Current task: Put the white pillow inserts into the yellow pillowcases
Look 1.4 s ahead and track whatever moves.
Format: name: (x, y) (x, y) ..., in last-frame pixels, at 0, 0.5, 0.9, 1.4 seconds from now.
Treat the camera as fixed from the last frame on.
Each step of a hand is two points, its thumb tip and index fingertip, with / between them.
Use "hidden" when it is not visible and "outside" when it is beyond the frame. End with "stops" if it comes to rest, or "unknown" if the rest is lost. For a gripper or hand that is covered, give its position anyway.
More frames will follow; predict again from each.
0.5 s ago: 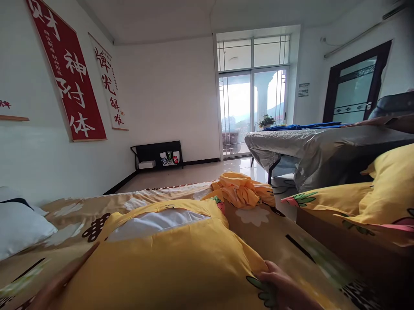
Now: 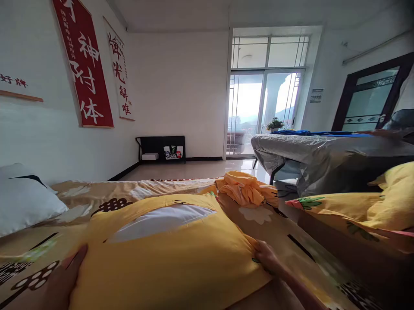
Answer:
white pillow in yellow pillowcase: (169, 250) (174, 250) (172, 252) (183, 263)
right hand: (259, 252)/(251, 245) (254, 241)/(249, 235) (200, 238)/(196, 220) (220, 270)/(227, 263)

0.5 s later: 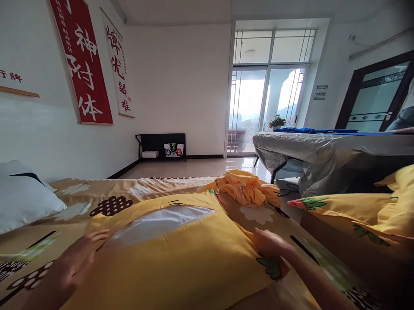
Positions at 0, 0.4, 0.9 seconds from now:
white pillow in yellow pillowcase: (171, 250) (169, 253) (180, 265)
left hand: (95, 252)/(112, 235) (163, 227)/(168, 225) (165, 257)/(150, 280)
right hand: (254, 241)/(249, 234) (199, 238)/(195, 220) (219, 272)/(226, 264)

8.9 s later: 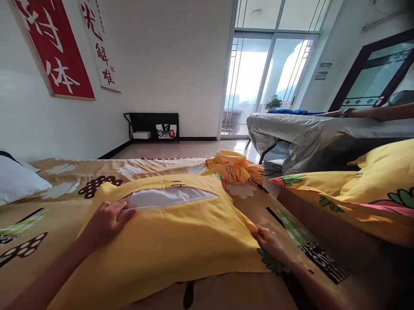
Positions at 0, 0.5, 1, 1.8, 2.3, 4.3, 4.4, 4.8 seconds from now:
white pillow in yellow pillowcase: (167, 232) (161, 230) (163, 224) (166, 226) (172, 225) (167, 223) (172, 222) (168, 221)
left hand: (134, 211)/(125, 218) (112, 210)/(104, 218) (151, 208)/(152, 213) (144, 203)/(143, 213) (146, 204)/(138, 215) (145, 201)/(136, 212) (145, 193)/(138, 204) (144, 204)/(134, 214)
right hand: (252, 231)/(258, 239) (257, 238)/(256, 238) unknown

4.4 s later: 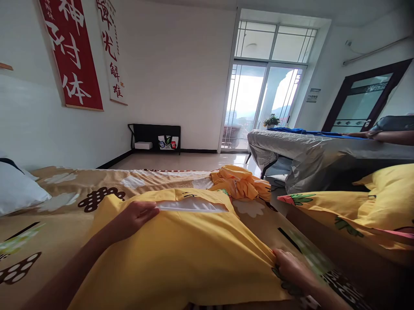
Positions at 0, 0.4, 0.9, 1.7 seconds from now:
left hand: (160, 210)/(151, 222) (156, 222)/(144, 233) (149, 234)/(138, 251) (149, 210)/(140, 230)
right hand: (280, 267)/(271, 262) (272, 251)/(260, 240) (215, 222)/(216, 228) (217, 212)/(219, 218)

